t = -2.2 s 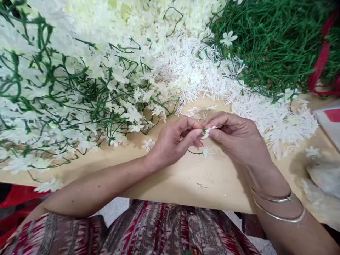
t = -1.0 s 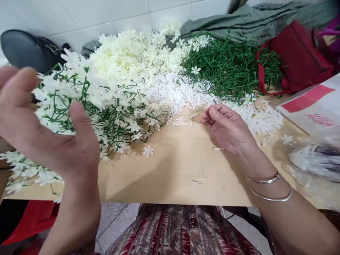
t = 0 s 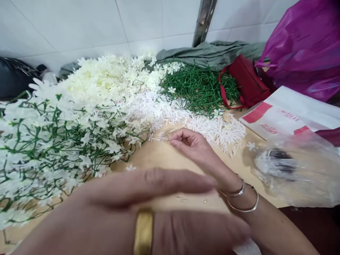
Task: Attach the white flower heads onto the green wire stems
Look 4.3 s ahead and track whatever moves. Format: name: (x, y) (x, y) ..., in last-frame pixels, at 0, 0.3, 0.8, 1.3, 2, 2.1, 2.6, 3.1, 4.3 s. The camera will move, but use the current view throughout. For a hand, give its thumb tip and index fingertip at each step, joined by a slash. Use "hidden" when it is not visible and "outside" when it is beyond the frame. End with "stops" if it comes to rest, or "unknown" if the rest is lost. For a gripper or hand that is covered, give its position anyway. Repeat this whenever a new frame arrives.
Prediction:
bent green wire stem: hidden hidden hidden hidden hidden hidden (174, 127) (162, 170) (162, 170)
left hand: (181, 233)/(240, 226) (172, 119)/(185, 117) (178, 97)/(181, 97) (164, 89)/(166, 91) (169, 107)/(172, 111) (171, 104)/(173, 107) (165, 131)/(166, 133) (159, 151)/(164, 150) (154, 96)/(157, 90)
right hand: (170, 141)/(172, 144) (176, 140)/(173, 142) (184, 127)/(175, 129) (183, 125)/(175, 129) (184, 122)/(177, 124) (185, 121)/(179, 123) (187, 118)/(188, 118) (190, 118)/(198, 116) (174, 131)/(172, 132)

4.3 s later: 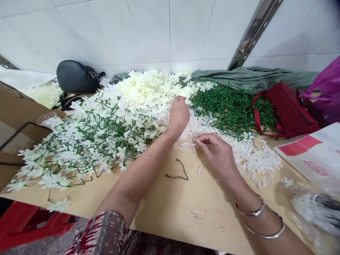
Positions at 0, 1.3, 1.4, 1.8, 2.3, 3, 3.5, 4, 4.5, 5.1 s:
handful of white flower heads: hidden (203, 146) (189, 144) stops
white flower head: hidden hidden hidden (186, 137) (183, 146) (194, 143) (193, 137) (200, 142) (203, 140) (210, 135)
left hand: (185, 105)/(189, 100) (195, 151)/(195, 145) (192, 146)/(192, 141) (192, 139)/(197, 134) (186, 137)/(197, 131) (196, 142)/(204, 134) (193, 138)/(190, 138) (198, 145)/(199, 143) (197, 146)/(203, 145) (188, 168)/(190, 168)
right hand: (200, 141)/(197, 142) (220, 133)/(219, 131) (221, 131)/(221, 130) (212, 134)/(211, 133) (200, 142)/(198, 142) (196, 144)/(198, 145) (197, 144)/(201, 143) (199, 145)/(205, 141) (199, 144)/(200, 135) (207, 137)/(211, 139)

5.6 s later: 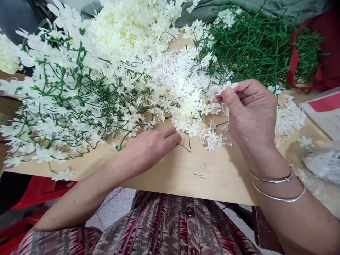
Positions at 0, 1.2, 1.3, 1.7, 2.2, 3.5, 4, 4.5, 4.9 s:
bent green wire stem: (186, 146) (197, 125) (195, 120) (199, 122) (187, 131) (189, 129) (188, 132) stops
white flower head: (226, 88) (226, 120) (235, 116) (213, 170) (204, 119) (199, 129) (200, 128) (198, 126) (200, 124)
left hand: (174, 142)/(173, 146) (204, 128)/(205, 120) (199, 125)/(199, 114) (200, 127)/(203, 122) (189, 126)/(193, 123) (197, 127)/(194, 129) (198, 127)/(194, 130) (199, 125)/(195, 129) (198, 124)/(195, 128)
right hand: (222, 90)/(228, 94) (221, 121)/(221, 121) (232, 120)/(234, 119) (210, 171)/(209, 170) (201, 121)/(204, 122) (200, 129)/(203, 130) (195, 129)/(201, 132) (192, 126)/(197, 130) (201, 123)/(198, 121)

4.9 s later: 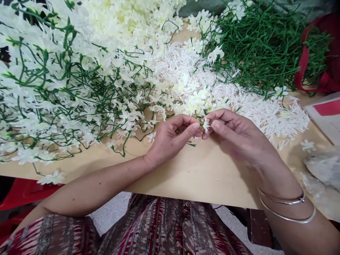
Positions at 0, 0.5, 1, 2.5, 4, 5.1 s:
bent green wire stem: (194, 135) (195, 132) (196, 128) (196, 120) hidden hidden
white flower head: (206, 125) (204, 125) (203, 125) (198, 130) hidden hidden
left hand: (204, 126)/(200, 129) (205, 124)/(199, 128) (200, 119)/(198, 119) (200, 138)/(203, 126) (201, 112)/(202, 111) (208, 105)/(203, 105)
right hand: (207, 124)/(203, 122) (198, 124)/(204, 127) (245, 103)/(249, 104) (232, 110)/(232, 111) (225, 114)/(223, 114) (220, 120)/(221, 121)

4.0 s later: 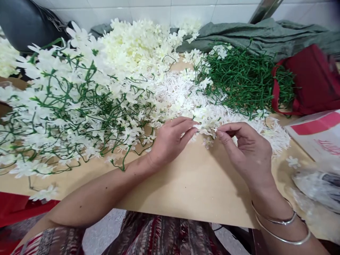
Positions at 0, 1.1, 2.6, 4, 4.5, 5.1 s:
white flower head: (199, 127) (201, 126) (213, 133) (212, 145) (212, 139) (225, 145)
left hand: (198, 130)/(198, 129) (203, 125)/(199, 124) (211, 134)/(209, 130) (215, 140)/(207, 140) (184, 110)/(191, 113) (208, 146)/(226, 136)
right hand: (218, 133)/(217, 132) (214, 138)/(214, 139) (211, 133)/(213, 133) (211, 141)/(210, 141) (210, 138)/(210, 139) (223, 142)/(225, 142)

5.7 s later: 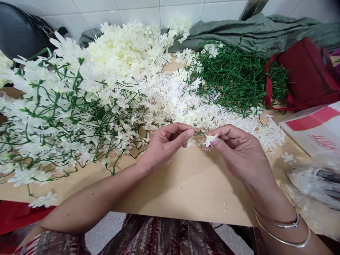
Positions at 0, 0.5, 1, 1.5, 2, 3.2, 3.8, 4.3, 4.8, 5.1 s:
bent green wire stem: (198, 133) (199, 139) (195, 141) (192, 140) (189, 139) hidden hidden hidden hidden hidden
white flower head: (210, 140) (205, 143) (201, 141) (198, 139) (200, 135) hidden hidden hidden hidden hidden
white flower head: hidden hidden hidden hidden hidden hidden hidden (191, 143) (189, 168) (189, 168)
left hand: (197, 133)/(198, 136) (202, 138)/(197, 141) (200, 138)/(195, 142) (199, 137)/(194, 143) (196, 134)/(193, 140) unknown
right hand: (206, 139)/(207, 139) (202, 141)/(204, 144) (198, 139)/(200, 142) (196, 137)/(199, 140) (204, 136)/(203, 126) (221, 125)/(222, 127) (203, 135)/(200, 138) (194, 141)/(192, 142) (221, 122)/(218, 121) (223, 113)/(222, 114)

